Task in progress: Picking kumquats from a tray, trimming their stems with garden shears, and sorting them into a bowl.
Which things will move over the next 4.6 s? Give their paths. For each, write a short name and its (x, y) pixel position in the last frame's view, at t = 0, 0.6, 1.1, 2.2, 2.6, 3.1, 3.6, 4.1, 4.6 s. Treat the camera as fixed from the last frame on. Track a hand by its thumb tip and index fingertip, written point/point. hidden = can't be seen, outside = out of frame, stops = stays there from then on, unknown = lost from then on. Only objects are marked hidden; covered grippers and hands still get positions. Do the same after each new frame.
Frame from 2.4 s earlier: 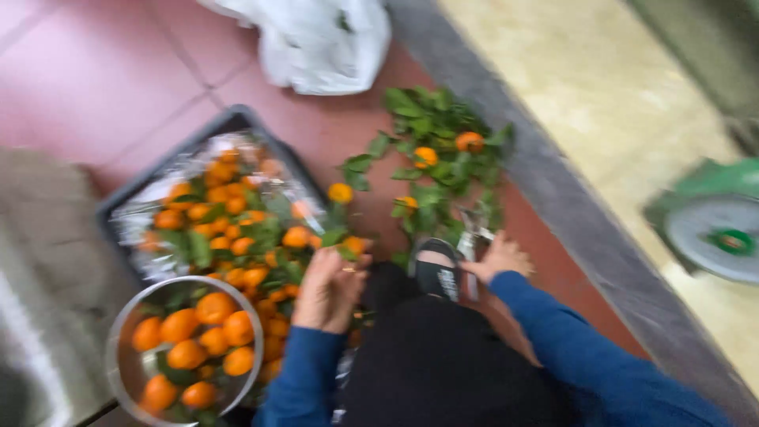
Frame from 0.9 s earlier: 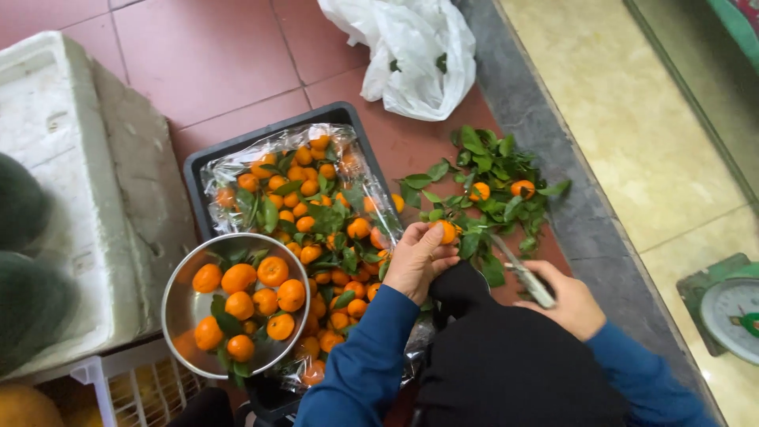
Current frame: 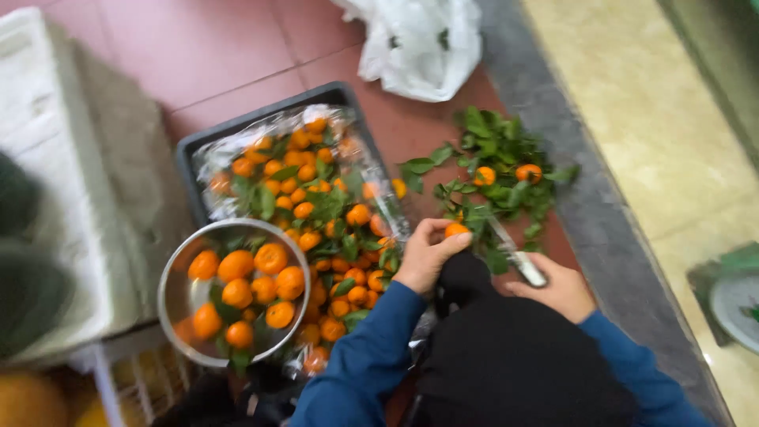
metal garden shears: (514, 251) (484, 212) (496, 221) (470, 243) (467, 242) (475, 241) (513, 235) (481, 209) (501, 200)
kumquat with stem: (457, 232) (222, 270) hidden hidden hidden hidden hidden hidden hidden
kumquat on a leafy sprig: hidden hidden (328, 208) (424, 198) (426, 200) (409, 187) (389, 171) hidden hidden
left hand: (470, 236)/(453, 222) (240, 282)/(223, 253) (332, 248)/(330, 236) (419, 226)/(403, 210) (416, 234)/(401, 204) (442, 203)/(439, 199) (394, 183)/(378, 159) (262, 220)/(257, 207) (321, 192)/(310, 174)
right hand: (509, 288)/(524, 257) (547, 265)/(546, 239) (517, 261)/(517, 233) (479, 283)/(476, 234) (472, 277)/(472, 236) (507, 234)/(493, 213) (546, 252)/(545, 227) (491, 240)/(501, 196) (501, 237)/(511, 194)

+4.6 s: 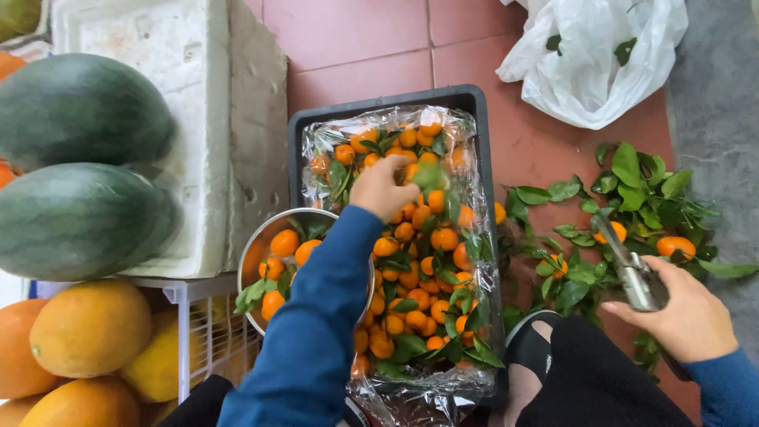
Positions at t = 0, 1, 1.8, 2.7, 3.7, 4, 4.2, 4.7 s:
metal garden shears: (629, 268) (507, 292) (611, 302) (614, 296) (489, 281) (474, 284) (446, 278) (371, 267)
kumquat with leaf: (417, 176) (447, 281) (459, 277) hidden hidden hidden hidden hidden
leafy kumquat cluster: hidden hidden hidden hidden (432, 262) (411, 261) (363, 260) (276, 269)
left hand: (412, 192)/(407, 169) (442, 292)/(448, 257) (447, 277)/(443, 246) (424, 248)/(400, 239) (408, 295)/(429, 272) (390, 294)/(409, 244) (374, 293)/(343, 229) (275, 270)/(251, 255)
right hand: (610, 313)/(648, 265) (531, 339)/(518, 272) (593, 347)/(611, 301) (602, 333)/(616, 301) (525, 302)/(513, 258) (496, 311)/(489, 264) (460, 312)/(456, 263) (386, 303)/(386, 259)

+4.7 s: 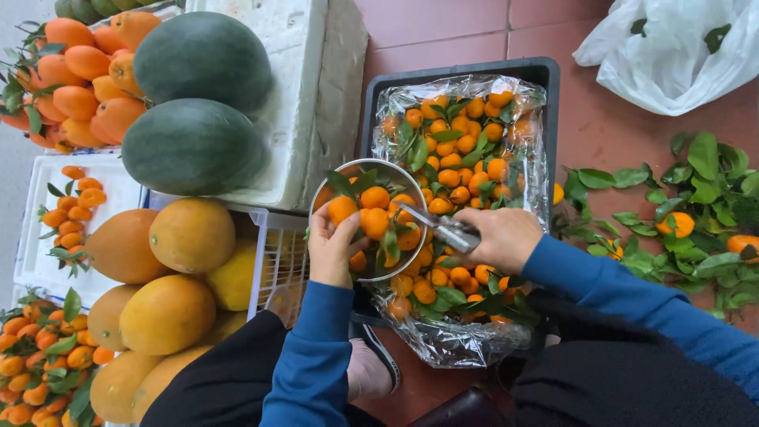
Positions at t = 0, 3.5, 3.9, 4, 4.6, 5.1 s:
round steel bowl: (369, 219) (317, 182) (374, 239) (372, 237) (317, 219) (379, 213)
metal garden shears: (444, 228) hidden outside outside (706, 263) (596, 287)
left hand: (359, 216)/(338, 202) (239, 214)/(250, 193) (325, 248)/(327, 236) (322, 249)/(323, 238) (265, 228)/(263, 224) (324, 225)/(328, 217)

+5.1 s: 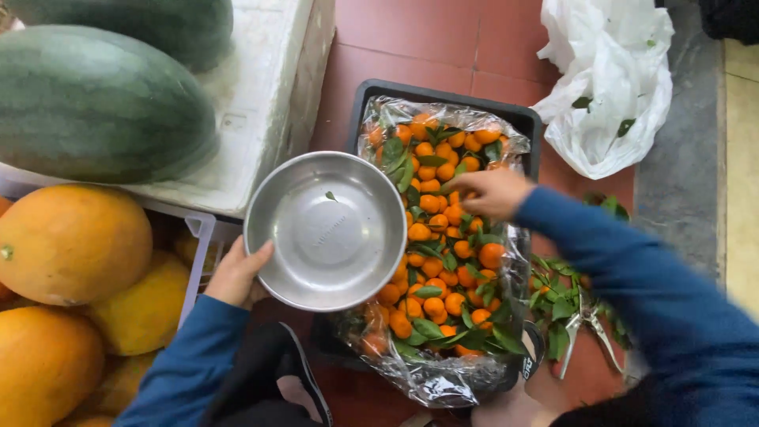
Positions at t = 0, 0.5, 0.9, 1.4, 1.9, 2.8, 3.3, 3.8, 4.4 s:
round steel bowl: (325, 231) (334, 244) (330, 237) (335, 240) (329, 237) (333, 242) (337, 242) (337, 243) (347, 213)
kumquat with leaf: hidden (482, 190) (510, 171) stops
kumquat with light green leaf: hidden hidden hidden hidden (458, 191) (340, 257) stops
kumquat with dark leaves: hidden hidden hidden hidden hidden (304, 211) (318, 191) stops
small kumquat bunch: hidden hidden hidden hidden hidden hidden (471, 220) (496, 202) (525, 196)
left hand: (269, 243)/(265, 231) (288, 261)/(286, 251) (290, 262)/(291, 248) (303, 263)/(296, 254) (304, 264)/(295, 250) (300, 284)/(292, 258) (300, 286)/(293, 260) (298, 284)/(292, 260) (312, 255)/(304, 236)
right hand: (471, 204)/(455, 191) (497, 193)/(481, 170) (506, 162)/(498, 152) (500, 217)/(492, 195) (457, 220)/(465, 184) (477, 201)/(471, 184) (469, 230)/(474, 203) (504, 207)/(510, 183) (549, 197)/(527, 186)

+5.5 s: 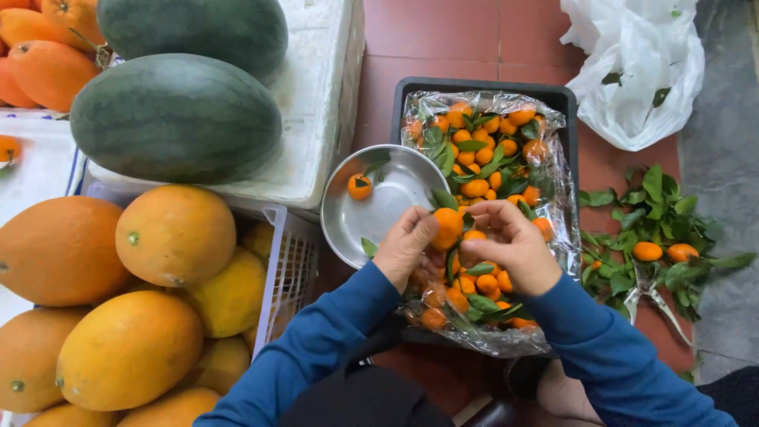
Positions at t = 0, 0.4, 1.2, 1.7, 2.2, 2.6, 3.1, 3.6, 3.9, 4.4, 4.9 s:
small kumquat bunch: (446, 228) (447, 222) (446, 260) (430, 253) (393, 235) (377, 228) stops
small kumquat: hidden hidden hidden hidden (529, 206) (565, 188) hidden hidden hidden hidden hidden
pair of kumquats: hidden hidden hidden hidden hidden hidden (515, 213) (511, 180) (508, 185) (404, 198) (404, 198)
left hand: (433, 217)/(437, 221) (460, 226)/(438, 199) (447, 233)/(462, 241) (422, 227)/(445, 232) (398, 242)/(393, 201) (350, 241)/(318, 212) (342, 240)/(314, 222) (347, 242)/(322, 228) (350, 243)/(326, 229) (354, 265)/(346, 233) (351, 266)/(342, 233)
right hand: (469, 245)/(476, 207) (459, 245)/(472, 202) (485, 252)/(478, 235) (671, 253)/(679, 235) (515, 241)/(510, 232) (564, 200)/(565, 177) (511, 216)/(523, 203) (521, 167)/(508, 156) (525, 162)/(489, 164) (505, 155)/(500, 147) (528, 137)/(534, 116)

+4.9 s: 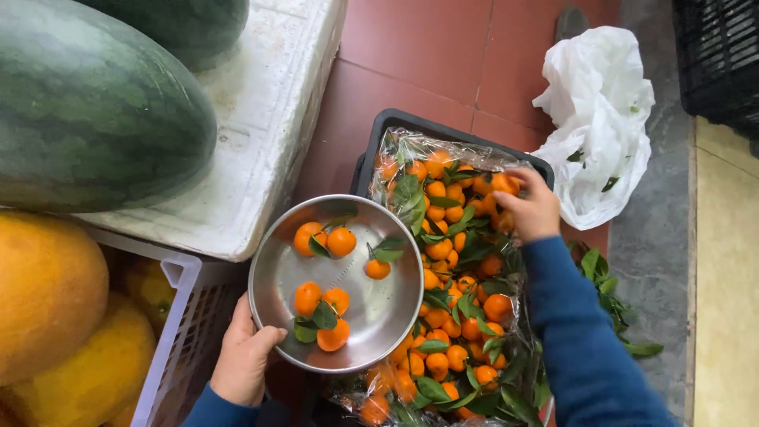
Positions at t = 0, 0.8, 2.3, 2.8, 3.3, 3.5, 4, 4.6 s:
round steel bowl: (336, 283) (352, 273) (331, 285) (346, 304) stops
metal garden shears: hidden hidden hidden hidden (541, 372) (533, 369) (621, 392) outside
pair of large kumquats with leaves: (503, 187) (568, 249) (540, 305) outside outside outside (748, 410) (698, 403)
left hand: (277, 339)/(270, 285) (300, 324)/(291, 277) (256, 340)/(251, 312) (529, 415)/(539, 353) (593, 409)/(608, 334) (606, 394)/(620, 329) (620, 384)/(624, 333) (607, 405)/(604, 331)
right hand: (502, 197)/(511, 174) (575, 235)/(550, 221) (571, 293)/(534, 247) (612, 420)/(664, 347) (520, 385)/(566, 376) (513, 380)/(551, 375) (599, 420)/(577, 373) outside

